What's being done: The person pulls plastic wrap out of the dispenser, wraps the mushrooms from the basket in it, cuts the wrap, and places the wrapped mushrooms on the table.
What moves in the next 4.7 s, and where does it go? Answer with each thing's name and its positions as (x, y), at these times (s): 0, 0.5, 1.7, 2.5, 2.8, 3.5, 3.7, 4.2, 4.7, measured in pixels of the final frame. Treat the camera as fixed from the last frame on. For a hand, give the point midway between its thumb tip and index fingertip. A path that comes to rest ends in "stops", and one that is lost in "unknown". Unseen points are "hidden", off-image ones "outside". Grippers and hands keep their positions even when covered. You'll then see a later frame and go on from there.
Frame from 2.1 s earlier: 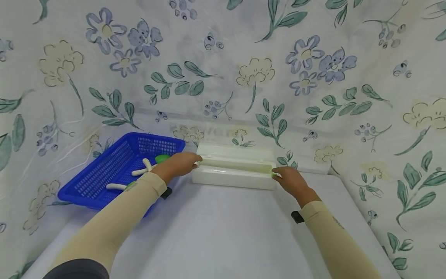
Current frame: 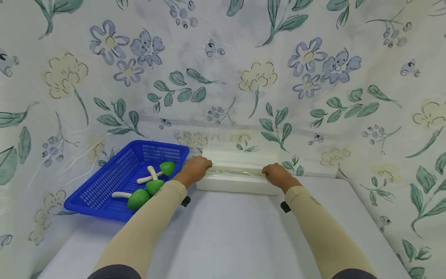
clear plastic wrap sheet: (237, 170) (237, 170) (237, 169) (238, 163) (238, 161) (239, 156) (239, 155) (239, 151) (240, 147)
left hand: (199, 166) (199, 166) (198, 166) (194, 160) (192, 156) (192, 148) (191, 146) (191, 137) (189, 131)
right hand: (252, 173) (253, 175) (255, 174) (258, 166) (259, 161) (262, 151) (262, 149) (265, 141) (268, 134)

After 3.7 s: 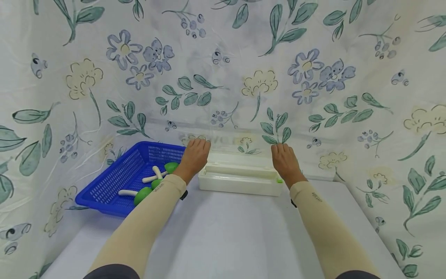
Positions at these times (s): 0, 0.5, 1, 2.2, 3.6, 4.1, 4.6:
clear plastic wrap sheet: (241, 156) (242, 152) (243, 148) (245, 145) (245, 153) (243, 164) (240, 183)
left hand: (196, 147) (196, 138) (195, 132) (193, 121) (188, 136) (181, 152) (179, 182)
right hand: (263, 150) (266, 143) (269, 136) (275, 127) (283, 143) (283, 166) (282, 202)

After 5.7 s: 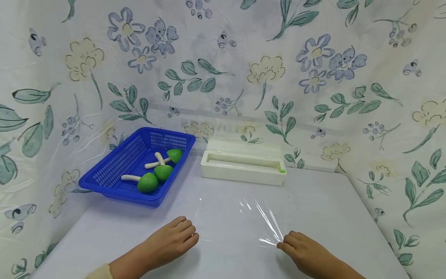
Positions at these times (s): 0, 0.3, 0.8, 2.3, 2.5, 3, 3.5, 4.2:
left hand: (182, 234) (183, 237) (184, 238) (184, 230) (181, 218) (171, 186) (156, 168) (134, 169)
right hand: (271, 246) (269, 247) (265, 248) (266, 234) (269, 218) (273, 189) (274, 174) (269, 168)

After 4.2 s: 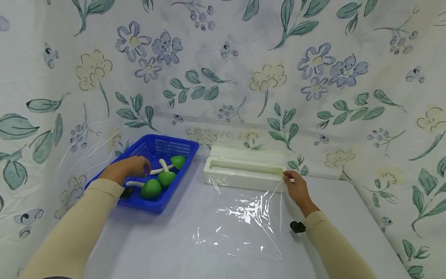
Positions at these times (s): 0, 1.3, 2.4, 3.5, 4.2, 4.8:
green-capped toy mushroom with white stem: (146, 188) (148, 189) (152, 184) (156, 177) (175, 170) (193, 175)
left hand: (139, 174) (136, 186) (138, 184) (149, 172) (162, 168) (179, 173)

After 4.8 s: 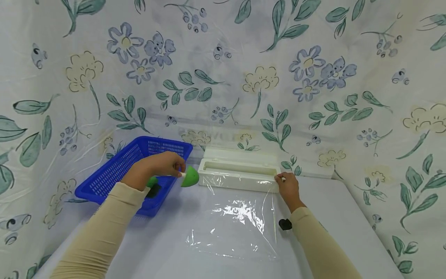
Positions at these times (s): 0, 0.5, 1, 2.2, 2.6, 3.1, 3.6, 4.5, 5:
green-capped toy mushroom with white stem: (186, 176) (197, 186) (205, 192) (228, 209) (232, 213) (240, 216) (246, 218) (251, 223) (250, 225)
left hand: (173, 175) (183, 185) (191, 190) (213, 206) (216, 210) (223, 214) (230, 215) (233, 220) (233, 221)

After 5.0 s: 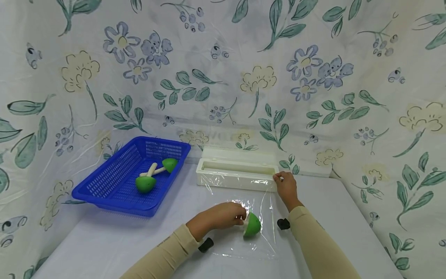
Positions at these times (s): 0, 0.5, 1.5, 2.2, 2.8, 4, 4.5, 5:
clear plastic wrap sheet: (234, 215) (234, 215) (234, 215) (234, 215) (235, 215) (236, 211) (236, 207) (238, 203)
left hand: (231, 221) (230, 221) (207, 220) (185, 244) (182, 248) (186, 231) (190, 219) (193, 210)
right hand: (262, 176) (263, 175) (272, 190) (261, 247) (257, 257) (258, 251) (258, 231) (258, 215)

